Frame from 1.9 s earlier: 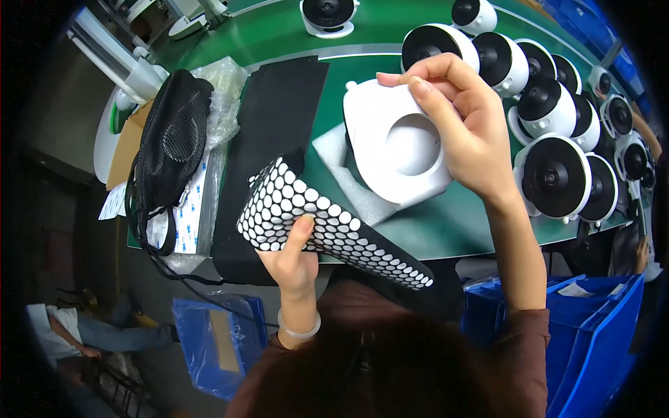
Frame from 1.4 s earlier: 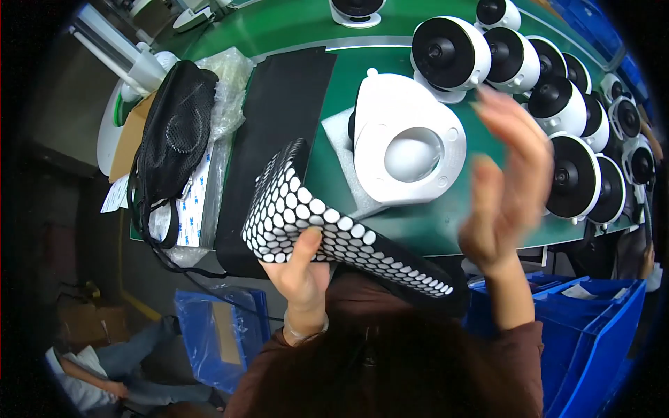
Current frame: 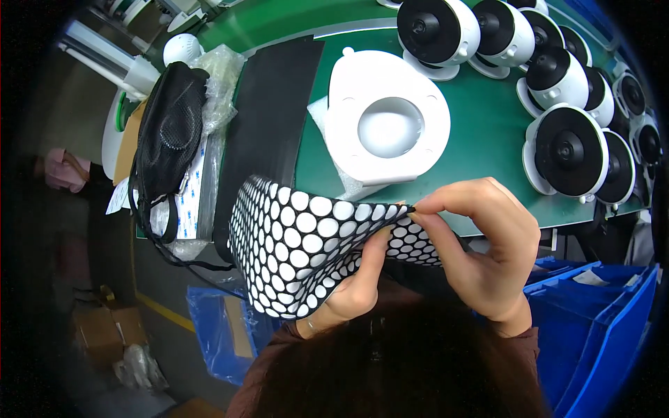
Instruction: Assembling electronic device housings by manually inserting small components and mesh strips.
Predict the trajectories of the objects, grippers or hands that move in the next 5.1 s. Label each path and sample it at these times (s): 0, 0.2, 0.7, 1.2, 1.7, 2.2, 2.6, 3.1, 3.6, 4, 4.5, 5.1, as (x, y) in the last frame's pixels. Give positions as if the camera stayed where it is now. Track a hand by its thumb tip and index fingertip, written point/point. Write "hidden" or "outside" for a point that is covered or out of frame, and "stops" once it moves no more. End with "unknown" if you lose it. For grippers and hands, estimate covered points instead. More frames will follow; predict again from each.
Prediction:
black sheet with white dots: (319, 238) (318, 235) (309, 229) (295, 221) (285, 211) (285, 214) (296, 222) (316, 229) (313, 236) (314, 225) (314, 226) (318, 212)
small black round pad: hidden hidden hidden hidden (372, 165) (365, 159) (358, 162) stops
left hand: (366, 246)/(334, 201) (374, 249)/(325, 201) (363, 240)/(302, 199) (323, 222)/(317, 183) (330, 232)/(329, 162) (320, 229)/(324, 166) (311, 229)/(284, 191) (365, 232)/(329, 200) (364, 232)/(312, 195) (356, 224)/(297, 190) (357, 222)/(316, 193) (352, 212)/(291, 169)
right hand: (432, 215)/(439, 205) (425, 215)/(431, 208) (410, 218)/(412, 213) (412, 197)/(412, 192) (391, 162)/(390, 153) (393, 146)/(393, 142) (401, 229)/(406, 218) (410, 224)/(417, 210) (415, 220)/(421, 212) (407, 221)/(414, 206) (414, 220)/(416, 212) (446, 160)/(449, 155)

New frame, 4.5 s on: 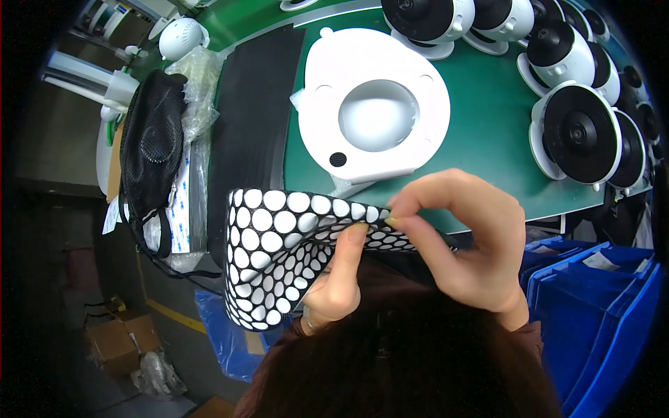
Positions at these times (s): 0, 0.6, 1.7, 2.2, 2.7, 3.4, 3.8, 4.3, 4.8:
black sheet with white dots: (303, 238) (308, 220) (293, 256) (296, 262) (292, 252) (290, 230) (300, 208) (300, 194) (298, 189)
small black round pad: hidden (431, 152) (427, 136) stops
left hand: (352, 229)/(303, 200) (346, 217)/(274, 174) (341, 248)/(268, 216) (346, 251)/(304, 227) (348, 238)/(309, 202) (343, 215)/(280, 176) (342, 198)/(289, 165) (339, 188)/(287, 153) (346, 185)/(309, 157)
right hand: (416, 223)/(417, 215) (449, 153)/(452, 146) (411, 241)/(416, 224) (414, 231)/(421, 218) (416, 221)/(421, 203) (427, 205)/(434, 199) (451, 75)/(450, 74) (450, 82)/(448, 82) (448, 85)/(447, 83)

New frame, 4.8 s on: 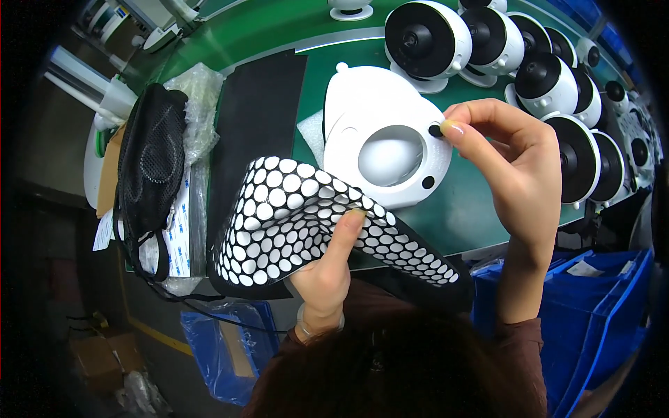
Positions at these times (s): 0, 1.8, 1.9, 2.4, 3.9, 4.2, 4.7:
black sheet with white dots: (314, 219) (314, 218) (315, 230) (308, 269) (296, 245) (294, 240) (286, 234)
white round device with ring base: (386, 139) (389, 138) (374, 149) (374, 149) (374, 149) (377, 147) (367, 149)
small black round pad: hidden hidden hidden hidden (370, 157) (353, 153) (354, 155)
left hand: (358, 216)/(325, 190) (353, 216)/(292, 179) (344, 225)/(281, 194) (368, 269)/(326, 227) (352, 234)/(277, 183) (364, 244)/(310, 176) (364, 249)/(322, 186)
right hand: (455, 130)/(453, 125) (461, 120)/(461, 105) (486, 150)/(481, 123) (417, 251)/(414, 226) (403, 156)/(405, 151) (384, 143)/(385, 132) (383, 148)/(385, 138)

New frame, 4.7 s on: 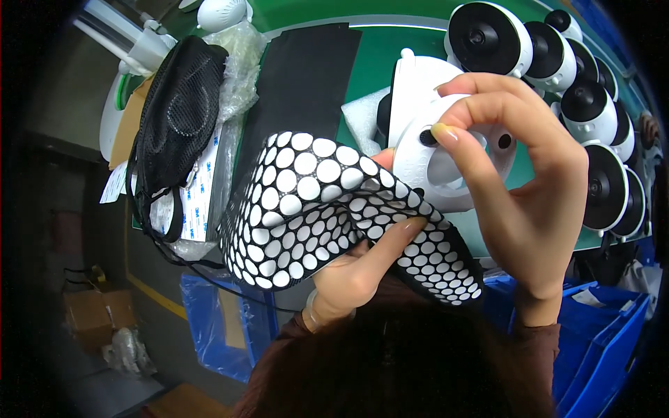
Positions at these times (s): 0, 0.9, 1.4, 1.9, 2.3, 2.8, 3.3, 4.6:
black sheet with white dots: (334, 209) (330, 201) (273, 206) (269, 238) (266, 237) (269, 203) (375, 194) (332, 296)
white round device with ring base: (444, 134) (448, 118) outside outside outside outside outside hidden
white round device with ring base: (224, 14) (224, 14) (224, 14) (224, 14) outside outside (483, 155) (478, 156)
left hand: (415, 236)/(386, 163) (405, 223)/(382, 161) (312, 212)/(300, 189) (319, 249)/(315, 239) (323, 246)/(329, 235) (315, 205)/(304, 187) (415, 221)/(414, 198) (418, 277)/(401, 246)
right hand: (459, 136)/(464, 126) (444, 122)/(443, 110) outside (416, 11)/(415, 9) (292, 14)/outside outside/(355, 3) (446, 63)/(446, 78) (464, 271)/(473, 259)

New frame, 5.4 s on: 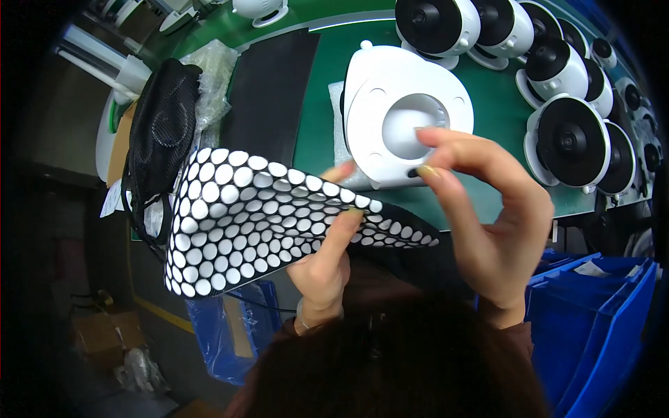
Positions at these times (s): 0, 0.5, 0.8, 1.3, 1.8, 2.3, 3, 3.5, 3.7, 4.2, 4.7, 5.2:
black sheet with white dots: (272, 217) (273, 196) (271, 195) (255, 241) (265, 272) (264, 278) (292, 206) (291, 204) (291, 203) (287, 199) (260, 253) (268, 254)
small black round pad: (414, 172) (383, 164) (379, 162) (354, 159) stops
small black round pad: hidden hidden hidden hidden hidden hidden (456, 163) (448, 163) (449, 164) (434, 158) stops
left hand: (352, 213)/(319, 175) (362, 202)/(346, 178) (363, 200)/(348, 176) (326, 240)/(293, 198) (354, 241)/(351, 212) (356, 238)/(348, 212) (366, 199)/(299, 156) (376, 198)/(337, 161) (372, 208)/(295, 154) (371, 200)/(332, 163) (307, 230)/(297, 204) (348, 235)/(340, 202)
right hand: (442, 174)/(444, 163) (409, 161)/(414, 155) (405, 161)/(410, 158) (414, 235)/(413, 208) (415, 236)/(427, 224) (420, 242)/(430, 226) (467, 165)/(467, 159) (462, 162)/(465, 157) (462, 163)/(465, 157) (468, 156)/(473, 137) (418, 255)/(421, 222) (420, 255)/(427, 234)

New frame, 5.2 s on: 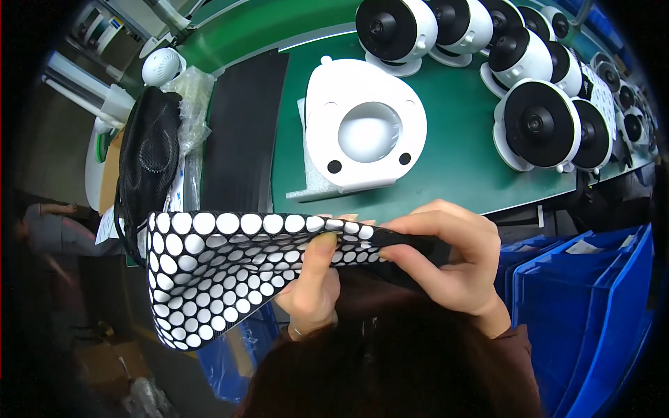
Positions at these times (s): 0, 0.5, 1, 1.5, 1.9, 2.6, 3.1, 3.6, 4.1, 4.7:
black sheet with white dots: (251, 261) (276, 247) (281, 230) (260, 248) (264, 226) (265, 220) (236, 263) (238, 273) (244, 229) (246, 205)
small black round pad: hidden hidden hidden hidden (425, 150) (417, 108) stops
small black round pad: hidden hidden hidden hidden hidden hidden hidden hidden (370, 112) (352, 114)
left hand: (321, 239)/(313, 209) (318, 224)/(328, 203) (333, 207)/(312, 186) (359, 218)/(327, 186) (343, 206)/(328, 180) (347, 205)/(330, 183) (310, 236)/(303, 212) (328, 222)/(320, 210) (326, 192)/(305, 158) (334, 187)/(324, 151)
right hand: (392, 251)/(395, 231) (390, 221)/(398, 199) (400, 211)/(410, 206) (415, 213)/(420, 206) (438, 148)/(438, 141) (431, 103)/(436, 97) (381, 232)/(379, 197) (391, 227)/(390, 211) (398, 112)/(404, 101) (371, 108)/(377, 97)

